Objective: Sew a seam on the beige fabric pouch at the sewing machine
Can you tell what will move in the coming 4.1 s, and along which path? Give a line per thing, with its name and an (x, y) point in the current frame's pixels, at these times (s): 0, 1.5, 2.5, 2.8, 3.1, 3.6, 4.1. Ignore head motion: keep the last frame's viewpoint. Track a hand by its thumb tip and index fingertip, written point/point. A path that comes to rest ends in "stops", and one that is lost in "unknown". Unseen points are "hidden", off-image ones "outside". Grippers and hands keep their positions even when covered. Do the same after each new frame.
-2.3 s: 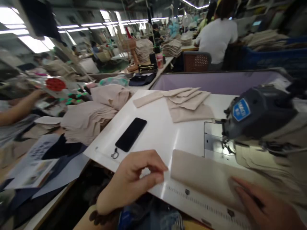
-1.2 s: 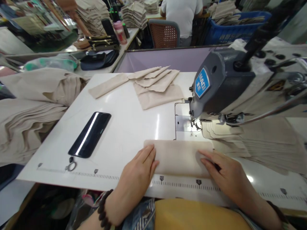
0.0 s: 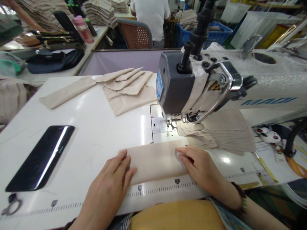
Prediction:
beige fabric pouch: (154, 162) (152, 160) (159, 137) (160, 127) (160, 124) stops
left hand: (135, 170)/(131, 158) (150, 169)/(140, 145) (161, 141)/(162, 135) (168, 136)/(164, 129) (167, 135)/(163, 129) (166, 133)/(163, 127) (165, 132)/(162, 128)
right hand: (182, 155)/(175, 152) (160, 166)/(155, 152) (179, 147)/(170, 143) (180, 144)/(170, 139) (181, 143)/(170, 139) (179, 142)/(169, 138) (179, 141)/(168, 137)

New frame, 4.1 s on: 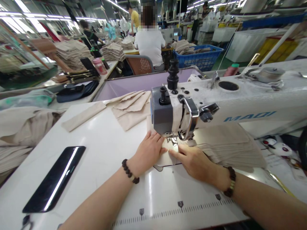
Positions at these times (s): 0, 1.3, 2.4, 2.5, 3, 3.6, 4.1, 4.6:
beige fabric pouch: (162, 138) (157, 136) (142, 155) (143, 159) (144, 159) (141, 139) (141, 137) (123, 132)
left hand: (166, 149)/(163, 144) (167, 156)/(168, 155) (173, 164)/(168, 159) (173, 167)/(169, 162) (168, 170)/(169, 173) (164, 147)/(167, 148) (163, 146)/(167, 141) (120, 127)/(122, 112)
right hand: (181, 157)/(170, 153) (181, 156)/(172, 153) (182, 154)/(173, 151) (182, 154)/(173, 151) (179, 163)/(178, 165) (180, 153)/(171, 148) stops

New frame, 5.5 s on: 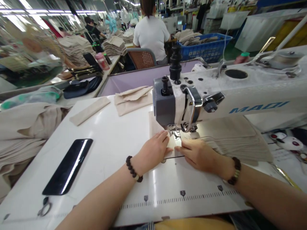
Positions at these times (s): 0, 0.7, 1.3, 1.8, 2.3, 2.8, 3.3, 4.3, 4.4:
beige fabric pouch: (162, 133) (161, 131) (160, 132) (156, 125) (156, 122) (146, 134) (146, 148) (150, 142) (150, 141)
left hand: (173, 149)/(169, 143) (173, 147)/(170, 142) (173, 147)/(171, 147) (170, 141)/(169, 141) (170, 140)/(169, 139) (172, 146)/(168, 144) (176, 155)/(171, 149) (169, 153)/(169, 158) (168, 152)/(170, 156)
right hand: (182, 151)/(177, 151) (183, 151)/(176, 150) (183, 148)/(175, 146) (183, 146)/(176, 142) (184, 146)/(176, 143) (184, 146)/(173, 141) (184, 148)/(176, 146) (182, 153)/(177, 153) (183, 152)/(177, 152)

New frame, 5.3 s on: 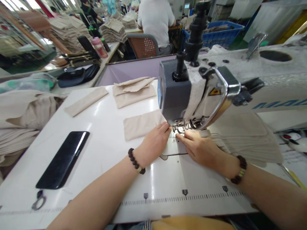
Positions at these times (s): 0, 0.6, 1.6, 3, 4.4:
beige fabric pouch: (145, 125) (143, 167) (147, 194) (155, 195) (152, 189)
left hand: (169, 134)/(173, 132) (167, 185)/(173, 178) (168, 163)/(164, 167) (165, 166)/(165, 171) (161, 163)/(156, 162)
right hand: (186, 143)/(177, 137) (184, 144)/(179, 144) (173, 165)/(177, 166) (179, 165)/(180, 168) (180, 150)/(175, 153)

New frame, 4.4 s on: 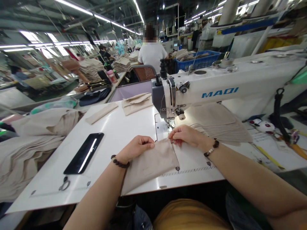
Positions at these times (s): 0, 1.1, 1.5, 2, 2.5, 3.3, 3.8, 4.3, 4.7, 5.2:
beige fabric pouch: (151, 164) (151, 166) (150, 162) (153, 163) (147, 158) (131, 141) stops
left hand: (157, 144)/(154, 147) (160, 148)/(158, 152) (157, 143)/(155, 148) (158, 143)/(155, 149) (153, 137)/(151, 142) (165, 94)/(164, 91) (159, 141)/(160, 145) (159, 135)/(161, 140) (166, 97)/(166, 96) (159, 147)/(161, 153)
right hand: (172, 137)/(169, 140) (169, 145)/(167, 148) (168, 139)/(169, 141) (166, 138)/(167, 140) (168, 144)/(166, 137) (167, 144)/(162, 143) (173, 136)/(166, 130) (171, 131)/(165, 132) (168, 136)/(163, 138) (182, 126)/(173, 131)

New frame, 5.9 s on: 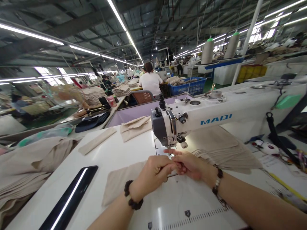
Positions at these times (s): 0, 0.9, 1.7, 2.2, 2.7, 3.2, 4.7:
pink thread snips: hidden hidden hidden (298, 155) (259, 164) (212, 174) (198, 181)
left hand: (177, 163)/(180, 174) (170, 160)/(173, 165) (180, 175)/(181, 174) (182, 178)/(186, 180) (184, 181)/(184, 183) stops
right hand: (173, 162)/(164, 153) (181, 158)/(173, 151) (294, 163)/(280, 158) outside/(293, 148) unknown

